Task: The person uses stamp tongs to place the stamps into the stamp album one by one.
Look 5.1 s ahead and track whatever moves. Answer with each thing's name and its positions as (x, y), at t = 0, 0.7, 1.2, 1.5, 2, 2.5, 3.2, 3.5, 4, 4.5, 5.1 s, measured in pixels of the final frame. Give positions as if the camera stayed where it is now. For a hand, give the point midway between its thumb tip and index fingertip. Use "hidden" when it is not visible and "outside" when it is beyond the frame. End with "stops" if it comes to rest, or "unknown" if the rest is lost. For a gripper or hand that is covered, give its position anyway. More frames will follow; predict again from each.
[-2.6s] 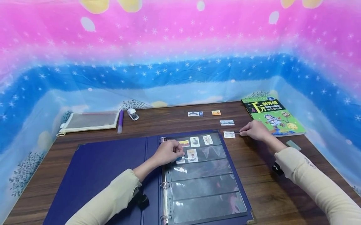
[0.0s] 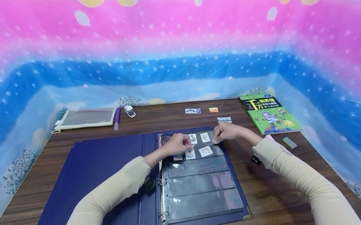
metal stamp tongs: (212, 144) (214, 143) (228, 119) (234, 115) (234, 121) (233, 120) (221, 118) (204, 137) (197, 154) (197, 156) (193, 158)
wide gray-blue landscape stamp: (224, 119) (224, 119) (224, 119) (224, 119) (224, 119) (224, 120) (209, 120) (191, 141) (187, 158) (187, 164) (183, 163)
left hand: (188, 146) (188, 147) (185, 154) (178, 162) (179, 168) (179, 168) (179, 167) (178, 164) (175, 160) stops
right hand: (209, 141) (211, 139) (225, 119) (231, 116) (231, 119) (230, 119) (218, 119) (202, 136) (196, 151) (196, 154) (192, 153)

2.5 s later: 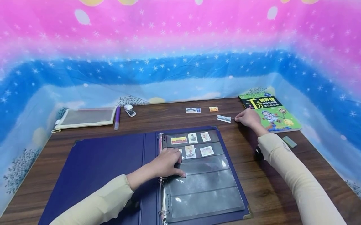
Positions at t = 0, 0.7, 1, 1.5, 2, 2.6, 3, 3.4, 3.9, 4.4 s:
metal stamp tongs: (233, 119) (221, 118) (204, 136) (198, 154) (198, 155) (193, 157) (192, 158) (190, 159) (190, 158) (207, 126)
wide gray-blue landscape stamp: (224, 119) (209, 119) (192, 140) (187, 158) (187, 163) (184, 162) (182, 164) (180, 166) stops
left hand: (179, 167) (180, 167) (178, 163) (175, 159) (176, 159) (175, 157) (174, 157) (175, 157) stops
right hand: (230, 118) (218, 119) (202, 136) (196, 150) (196, 153) (192, 153) (191, 155) (188, 155) (188, 155) (205, 125)

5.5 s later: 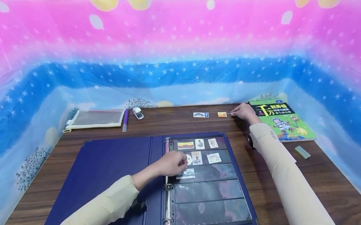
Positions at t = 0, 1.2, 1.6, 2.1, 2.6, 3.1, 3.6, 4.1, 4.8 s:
metal stamp tongs: (229, 114) (215, 154) (213, 160) (210, 161) (211, 164) (211, 165) (210, 165) (212, 136) (213, 112)
small orange stamp: (222, 114) (206, 157) (205, 164) (203, 166) (203, 170) stops
left hand: (182, 165) (189, 163) stops
right hand: (226, 113) (214, 151) (212, 157) (209, 158) (209, 160) (209, 161) (208, 160) (211, 134) (210, 112)

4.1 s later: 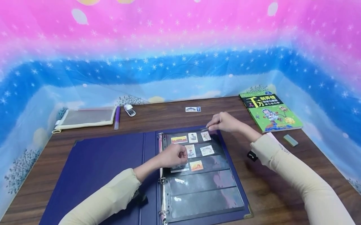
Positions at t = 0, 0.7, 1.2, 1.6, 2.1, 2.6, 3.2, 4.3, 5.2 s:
metal stamp tongs: (204, 129) (204, 106) (203, 109) (203, 110) (200, 116) (200, 116) (211, 129) (220, 146) (223, 151)
wide white and blue stamp: (193, 109) (193, 109) (192, 110) (192, 111) (190, 114) (189, 114) (201, 133) (214, 156) (215, 162)
left hand: (182, 159) (181, 159) (182, 159) (182, 159) (182, 160) (182, 159) (189, 158) (193, 157) (193, 158)
right hand: (203, 128) (202, 106) (199, 107) (201, 110) (198, 114) (199, 114) (209, 126) (216, 143) (218, 147)

